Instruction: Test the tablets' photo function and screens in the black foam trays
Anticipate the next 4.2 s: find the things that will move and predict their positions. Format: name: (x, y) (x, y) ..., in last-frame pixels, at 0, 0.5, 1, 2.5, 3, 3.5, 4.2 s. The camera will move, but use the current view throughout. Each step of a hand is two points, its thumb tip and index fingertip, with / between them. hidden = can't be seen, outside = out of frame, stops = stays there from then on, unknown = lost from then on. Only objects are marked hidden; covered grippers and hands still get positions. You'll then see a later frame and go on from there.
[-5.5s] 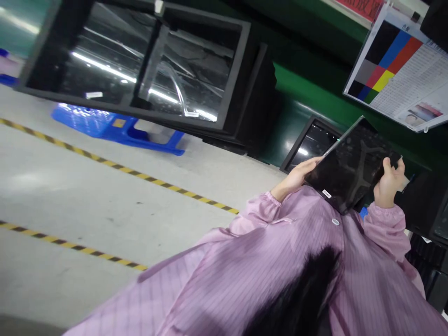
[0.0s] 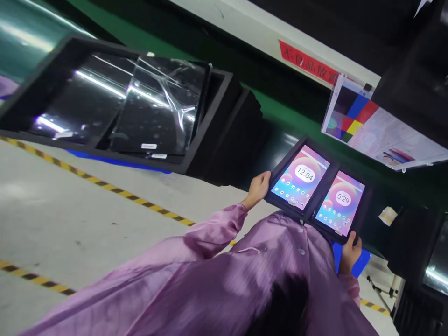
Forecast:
black foam tray with two tablets: (320, 189) (340, 159) (394, 162) stops
left hand: (268, 172)/(266, 182) (300, 136)/(303, 143) (328, 167)/(329, 156) (293, 191)/(285, 170) (291, 202)/(285, 177) unknown
right hand: (355, 233)/(353, 232) (381, 176)/(376, 180) (362, 193)/(372, 192) unknown

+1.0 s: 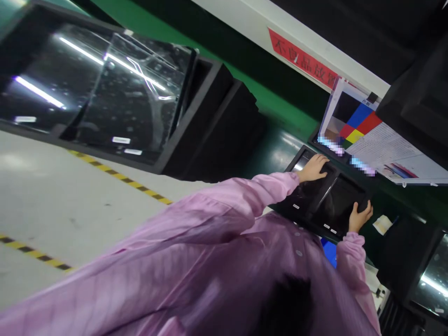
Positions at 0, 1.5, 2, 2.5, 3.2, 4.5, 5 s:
left hand: (326, 170)/(328, 159) (286, 193)/(280, 170) (283, 205)/(280, 178) unknown

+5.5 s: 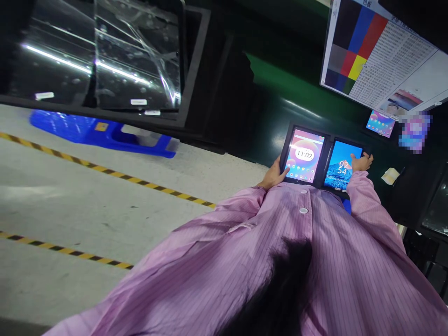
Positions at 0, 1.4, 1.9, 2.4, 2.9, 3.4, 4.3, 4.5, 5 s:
right hand: (352, 154)/(363, 152) (345, 155)/(355, 152) (344, 153)/(355, 149) (346, 161)/(357, 154) (342, 185)/(358, 169) (342, 187)/(358, 169) (339, 185)/(357, 168) (340, 185)/(357, 169) (351, 155)/(360, 151)

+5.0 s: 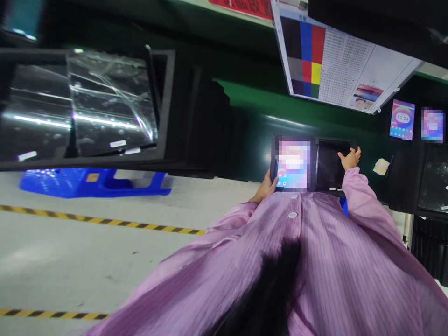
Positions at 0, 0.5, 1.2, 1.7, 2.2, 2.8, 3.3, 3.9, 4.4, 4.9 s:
left hand: (278, 177)/(271, 167) (278, 177)/(271, 166) (278, 176)/(271, 166) (278, 175)/(272, 165) (278, 175)/(271, 166) (278, 175)/(272, 166) (278, 175)/(271, 166) (279, 176)/(272, 166) (278, 175)/(272, 166) (272, 167)/(271, 166)
right hand: (339, 153)/(349, 148) (342, 155)/(350, 149) (339, 167)/(350, 158) (334, 186)/(350, 164) (340, 184)/(350, 164) (342, 179)/(349, 164) (339, 188)/(350, 164) (340, 189)/(350, 164) (338, 189)/(351, 164) (336, 183)/(349, 166)

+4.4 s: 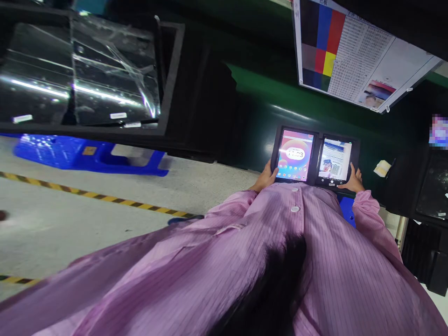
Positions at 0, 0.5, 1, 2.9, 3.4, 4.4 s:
tablet with two white labels: (335, 161) (335, 161) (335, 161) (314, 126) (334, 107) (329, 107)
left hand: (278, 167)/(273, 157) (273, 158)/(272, 158) (278, 159)/(275, 157) (245, 155)/(272, 144) (296, 178)/(270, 127) (299, 178)/(272, 128)
right hand: (337, 187)/(352, 164) (335, 181)/(350, 165) (340, 175)/(350, 166) unknown

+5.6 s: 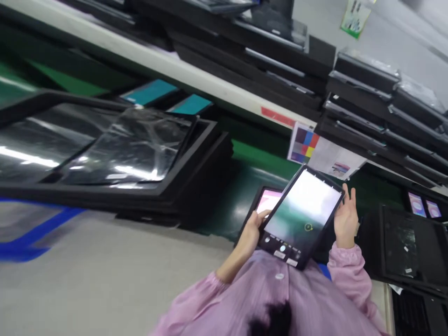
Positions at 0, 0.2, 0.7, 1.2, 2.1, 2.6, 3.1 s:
tablet with two white labels: (302, 217) (311, 217) (323, 218) (315, 224) stops
small pale wiping cloth: hidden (358, 227) (358, 227) (354, 228) (336, 223) stops
left hand: (259, 207)/(280, 217) (272, 207)/(290, 219) (291, 210)/(303, 220) (300, 218)/(300, 224) (322, 248)/(297, 225) (318, 255)/(299, 225) (312, 250)/(298, 225)
right hand: (347, 200)/(349, 189) (327, 228)/(332, 206) (323, 255)/(334, 224) (346, 230)/(354, 225) (333, 230)/(334, 224) stops

